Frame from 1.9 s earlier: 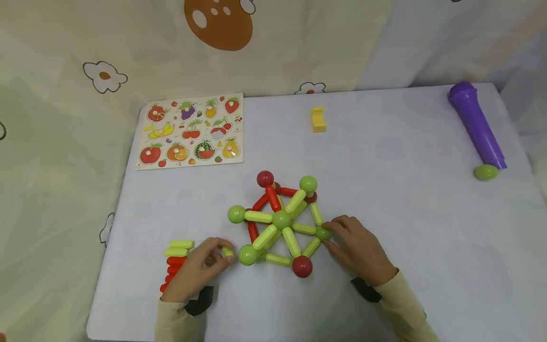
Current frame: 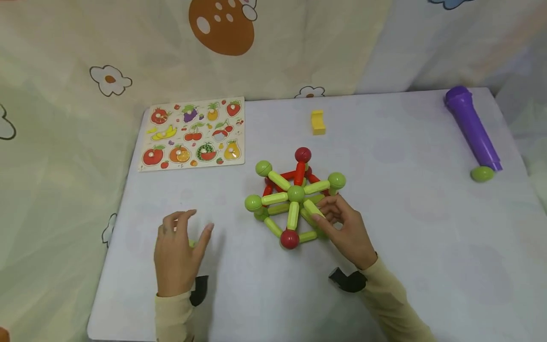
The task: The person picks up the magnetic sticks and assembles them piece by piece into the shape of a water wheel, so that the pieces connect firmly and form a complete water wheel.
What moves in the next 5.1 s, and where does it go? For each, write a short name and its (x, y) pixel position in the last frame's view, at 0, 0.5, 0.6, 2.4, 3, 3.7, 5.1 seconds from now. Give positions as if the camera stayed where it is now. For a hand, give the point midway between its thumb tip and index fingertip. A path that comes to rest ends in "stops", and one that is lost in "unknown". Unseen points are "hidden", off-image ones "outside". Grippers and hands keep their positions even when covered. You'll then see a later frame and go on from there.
green magnetic stick: (184, 244) (184, 243) (185, 241) (328, 229) (328, 229) hidden hidden
green magnetic ball: (482, 174) (482, 174) (482, 174) hidden (392, 185) (330, 224) (327, 227)
left hand: (205, 222) (190, 234) (191, 232) (313, 231) (314, 227) (313, 227) (186, 238)
right hand: (318, 213) (327, 207) (334, 205) unknown

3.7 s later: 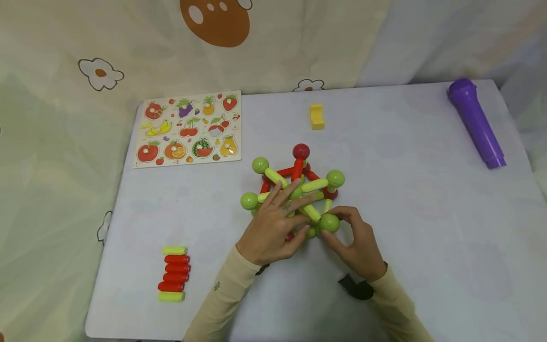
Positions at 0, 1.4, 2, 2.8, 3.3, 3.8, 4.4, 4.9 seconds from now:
green magnetic stick: (174, 250) (176, 244) (321, 239) (332, 200) stops
red magnetic stick: (177, 258) (177, 258) (177, 258) (177, 258) (177, 258) (175, 255) (308, 239) (323, 162)
left hand: (311, 227) (182, 237) (331, 248) (323, 238) (226, 217) (177, 245) (320, 250) (300, 221)
right hand: (329, 224) (357, 213) (330, 231) (340, 198) (353, 196) (361, 197) (318, 233) (328, 156)

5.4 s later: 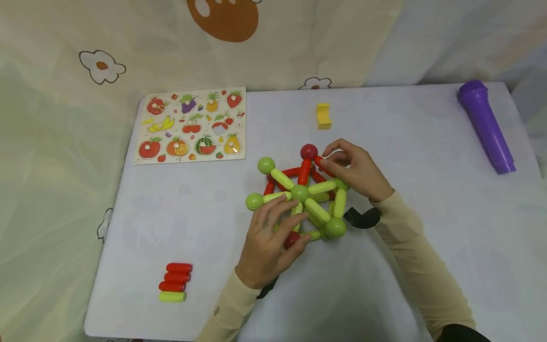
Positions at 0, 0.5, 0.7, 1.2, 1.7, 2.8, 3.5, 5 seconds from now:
red magnetic stick: (179, 268) (177, 268) (176, 267) (180, 247) (299, 216) (284, 156) (285, 159) (289, 159)
red magnetic stick: (177, 277) (177, 277) (177, 277) (177, 277) (177, 277) (177, 277) (177, 277) (186, 256)
left hand: (311, 227) (219, 223) (182, 256) (193, 241) (310, 230) (276, 202) (271, 194) (201, 247)
right hand: (325, 159) (347, 159) (357, 164) (368, 165) (307, 221) (285, 159) (286, 162) (378, 172)

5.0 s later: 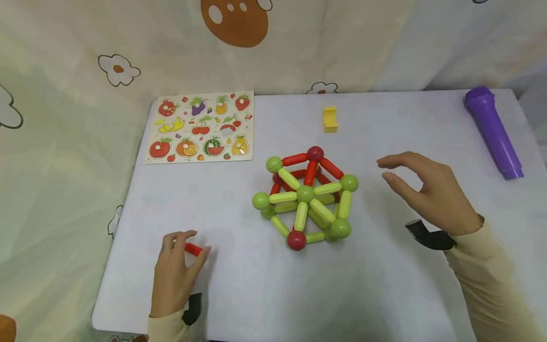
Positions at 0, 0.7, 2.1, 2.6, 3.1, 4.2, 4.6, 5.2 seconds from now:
magnetic water wheel assembly: (305, 199) (305, 199) (305, 197) (306, 197) (307, 197) (309, 197) (337, 188) (342, 185)
green magnetic stick: (322, 211) (322, 211) (322, 211) (322, 211) (322, 211) (329, 205) (361, 182) (364, 176)
green magnetic stick: (345, 204) (345, 204) (345, 204) (345, 204) (345, 204) (350, 195) (367, 162) (367, 155)
red magnetic stick: (332, 168) (332, 168) (332, 168) (332, 168) (332, 168) (330, 161) (330, 149) (328, 147)
red magnetic stick: (295, 160) (295, 160) (295, 160) (295, 160) (295, 160) (292, 160) (301, 171) (304, 172)
red magnetic stick: (194, 250) (317, 261) (316, 238) (319, 236) (322, 233) (329, 229) (378, 200) (383, 191)
red magnetic stick: (181, 282) (181, 282) (181, 282) (181, 282) (181, 282) (199, 260) (200, 255) (196, 256)
green magnetic ball: (341, 228) (341, 228) (341, 228) (341, 228) (341, 228) (351, 219) (384, 179) (386, 169)
left hand: (207, 244) (329, 276) (305, 241) (311, 240) (310, 240) (208, 254) (211, 250) (183, 271)
right hand: (383, 172) (323, 257) (316, 240) (322, 237) (325, 234) (306, 246) (357, 230) (387, 222)

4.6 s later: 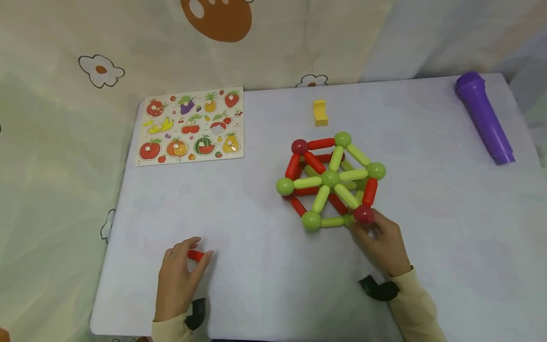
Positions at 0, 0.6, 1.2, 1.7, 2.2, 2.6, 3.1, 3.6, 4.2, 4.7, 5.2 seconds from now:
red magnetic stick: (196, 256) (192, 257) (197, 252) (258, 221) (257, 214) (257, 214) (257, 214) (257, 214) (256, 215) (269, 222) (303, 238)
green magnetic stick: hidden (173, 292) (194, 261) (255, 228) (271, 233) (325, 263) (342, 220) (345, 216) stops
left hand: (206, 250) (179, 272) (202, 254) (260, 224) (281, 232) (336, 270) (322, 224) (331, 225) (256, 213) (269, 225) (300, 236)
right hand: (351, 223) (380, 213) (390, 212) (365, 217) (374, 232) (327, 252) (347, 219) (349, 213) (341, 224) (312, 244) (300, 236)

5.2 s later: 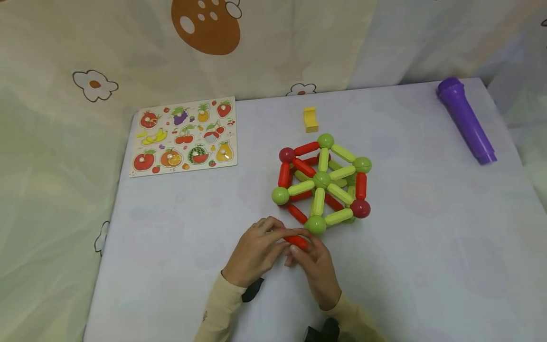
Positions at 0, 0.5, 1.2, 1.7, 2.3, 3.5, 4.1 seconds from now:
magnetic water wheel assembly: (321, 183) (321, 184) (313, 175) (307, 178) (302, 185) stops
green magnetic stick: (342, 173) (342, 173) (312, 152) (311, 154) (309, 162) stops
green magnetic stick: (344, 152) (344, 152) (294, 142) (294, 142) (295, 148) stops
red magnetic stick: (306, 148) (306, 148) (275, 170) (271, 168) (267, 170) stops
red magnetic stick: (285, 175) (285, 175) (291, 204) (283, 202) (270, 203) stops
red magnetic stick: (361, 186) (361, 186) (331, 144) (331, 148) (330, 159) stops
red magnetic stick: (296, 241) (295, 243) (336, 215) (314, 229) (314, 234) (310, 218) (319, 217)
green magnetic stick: (339, 217) (339, 217) (350, 172) (346, 181) (340, 194) stops
green magnetic ball: (362, 165) (362, 165) (313, 133) (314, 134) (315, 144) stops
left hand: (293, 239) (285, 206) (304, 237) (303, 224) (286, 231) (302, 223) (319, 216)
right hand: (294, 240) (291, 240) (333, 216) (310, 230) (311, 235) (309, 219) (341, 216)

